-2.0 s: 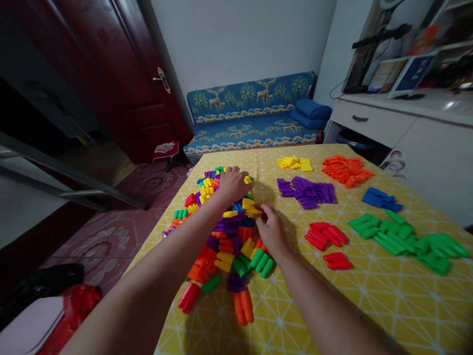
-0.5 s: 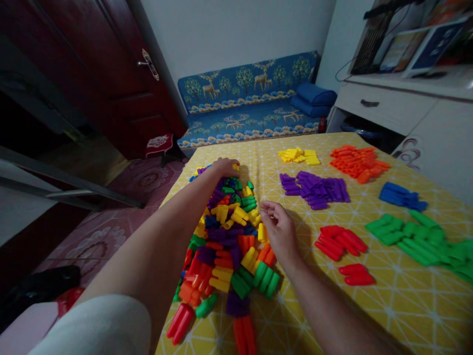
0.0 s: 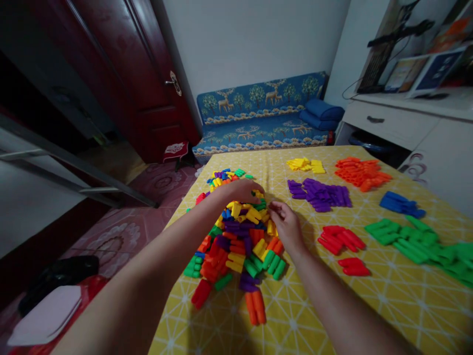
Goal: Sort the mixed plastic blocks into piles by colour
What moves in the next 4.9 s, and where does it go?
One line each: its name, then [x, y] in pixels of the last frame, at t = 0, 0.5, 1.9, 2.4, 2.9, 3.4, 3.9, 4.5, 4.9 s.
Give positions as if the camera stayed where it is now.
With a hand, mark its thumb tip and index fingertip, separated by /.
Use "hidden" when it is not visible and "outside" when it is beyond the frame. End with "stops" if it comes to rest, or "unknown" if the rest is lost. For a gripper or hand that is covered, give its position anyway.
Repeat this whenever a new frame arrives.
yellow block: [265, 216] [258, 214] [289, 175] [279, 159] stops
yellow ridged block: hidden hidden [268, 204] [268, 204] [268, 209] [273, 210] [272, 205] [285, 168] [292, 166]
left hand: [259, 202]/[264, 194] [259, 220]/[258, 205] [259, 212]/[261, 214] [259, 213]/[261, 215] [258, 214]/[261, 210] [260, 216]/[262, 208] [259, 212]/[260, 204] stops
right hand: [270, 210]/[270, 203] [266, 215]/[266, 206] [285, 176]/[289, 169] [273, 213]/[275, 198] [264, 218]/[261, 205] [267, 213]/[270, 206] [268, 206]/[265, 198] [283, 172]/[284, 164] [284, 207]/[286, 196]

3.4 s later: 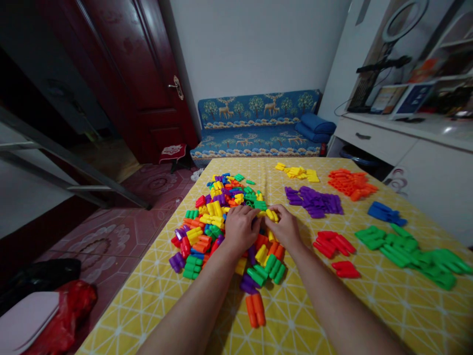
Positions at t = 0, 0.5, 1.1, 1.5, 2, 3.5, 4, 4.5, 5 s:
yellow ridged block: [272, 214] [272, 209] [283, 175] [291, 174] hidden hidden hidden hidden hidden
bunch of yellow blocks: hidden hidden hidden hidden hidden [251, 206] [252, 211] [253, 214] [274, 205]
left hand: [260, 219]/[262, 212] [259, 216]/[259, 208] [258, 217]/[259, 208] [258, 218]/[259, 209] [252, 214]/[255, 208] [253, 213]/[256, 209] [247, 213]/[253, 204] [245, 209]/[251, 203] [273, 236]/[277, 236]
right hand: [266, 217]/[268, 211] [268, 211]/[265, 203] [281, 179]/[283, 172] [282, 212]/[284, 202] [262, 216]/[265, 207] [255, 214]/[255, 197] [252, 220]/[247, 208] [250, 219]/[249, 210] [280, 203]/[273, 205]

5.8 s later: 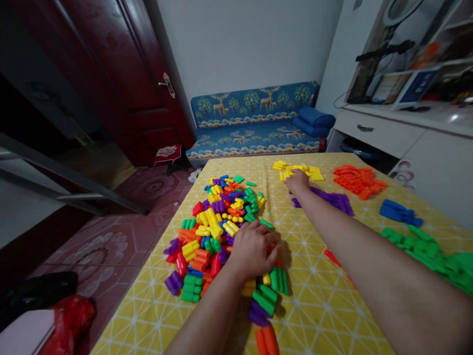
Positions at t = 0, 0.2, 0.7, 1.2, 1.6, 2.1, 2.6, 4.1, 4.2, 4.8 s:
purple block: [173, 247] [173, 247] [173, 247] [173, 247] [175, 235] [176, 223] hidden hidden hidden hidden
left hand: [280, 247]/[274, 245] [278, 247]/[272, 248] [278, 247]/[272, 248] [274, 237]/[277, 245] [176, 217]/[179, 213] [185, 221]/[187, 214] [263, 228]/[263, 218] [278, 289]/[274, 277] [278, 276]/[269, 270] [275, 262]/[268, 264]
right hand: [284, 176]/[284, 170] [274, 188]/[270, 182] [265, 217]/[261, 210] [281, 229]/[278, 220] [281, 229]/[275, 227] [279, 230]/[273, 229] [282, 228]/[277, 224] [292, 223]/[283, 216] [289, 224]/[281, 215] [252, 204]/[255, 189]

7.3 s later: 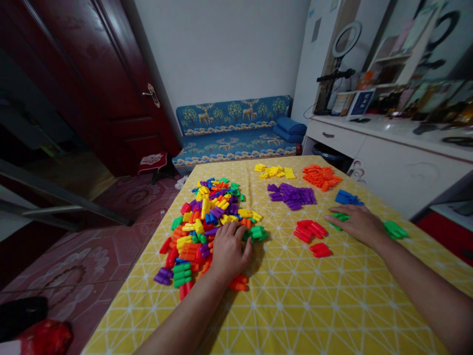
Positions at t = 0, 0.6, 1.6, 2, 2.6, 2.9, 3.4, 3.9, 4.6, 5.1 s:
pair of yellow blocks: [251, 214] [251, 214] [253, 208] [259, 201] [270, 172] [268, 171] hidden hidden hidden hidden
green ridged block: hidden hidden hidden hidden [249, 217] [249, 217] [249, 217] [256, 223] [257, 227] [257, 227]
left hand: [250, 239]/[249, 231] [250, 239]/[249, 230] [257, 249]/[262, 244] [256, 249]/[261, 241] [256, 248]/[260, 241] [256, 247]/[260, 240] [253, 246]/[259, 241] [251, 241]/[252, 237] [245, 233]/[248, 232] [240, 231]/[242, 224]
right hand: [328, 217]/[330, 211] [307, 222]/[302, 215] [250, 212]/[247, 200] [257, 200]/[260, 192] [269, 160]/[269, 162] [267, 158]/[269, 159] [255, 177]/[252, 173] [261, 232]/[251, 215] [257, 226]/[249, 223] [260, 232]/[252, 222]

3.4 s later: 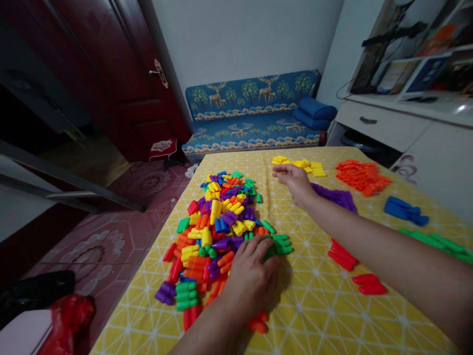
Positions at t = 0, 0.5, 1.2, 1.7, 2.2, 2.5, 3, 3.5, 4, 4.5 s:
green ridged block: [268, 227] [277, 235] [278, 240] [281, 243] [269, 257] [275, 253] [376, 224] [410, 256] stops
left hand: [276, 269]/[283, 261] [273, 262]/[274, 255] [268, 257]/[270, 253] [260, 251]/[263, 241] [260, 249]/[264, 241] [267, 254]/[266, 241] [266, 255]/[269, 241] [275, 266]/[274, 254] [281, 273]/[278, 257] [270, 263]/[270, 260]
right hand: [278, 176]/[275, 169] [284, 246]/[272, 225] [279, 238]/[269, 233] [283, 247]/[273, 234] [267, 268]/[261, 251] [272, 253]/[268, 247] [377, 223]/[374, 216] [341, 250]/[337, 237] [311, 255]/[307, 239] [273, 246]/[255, 228]

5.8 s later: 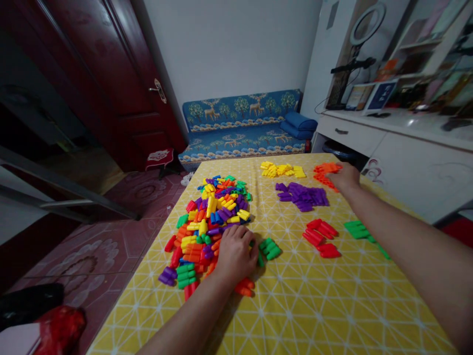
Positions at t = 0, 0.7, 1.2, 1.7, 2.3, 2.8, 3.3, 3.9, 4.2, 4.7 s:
green triple block: [270, 249] [271, 250] [298, 234] [399, 228] stops
blue block: hidden hidden hidden hidden hidden hidden hidden [215, 218] [216, 218] [249, 231]
left hand: [256, 243]/[256, 243] [255, 243]/[255, 243] [259, 246]/[255, 243] [257, 243]/[254, 242] [255, 243]/[254, 243] [256, 243]/[254, 243] [246, 235]/[250, 222] [216, 221]/[224, 211] [215, 224]/[222, 208] [246, 230]/[248, 221]
right hand: [327, 174]/[331, 167] [272, 256]/[263, 234] [292, 234]/[293, 221] [384, 224]/[396, 217] [296, 245]/[295, 229] [302, 236]/[302, 223] [264, 259]/[258, 233] [251, 250]/[243, 227] [247, 249]/[243, 229] [250, 241]/[248, 219]

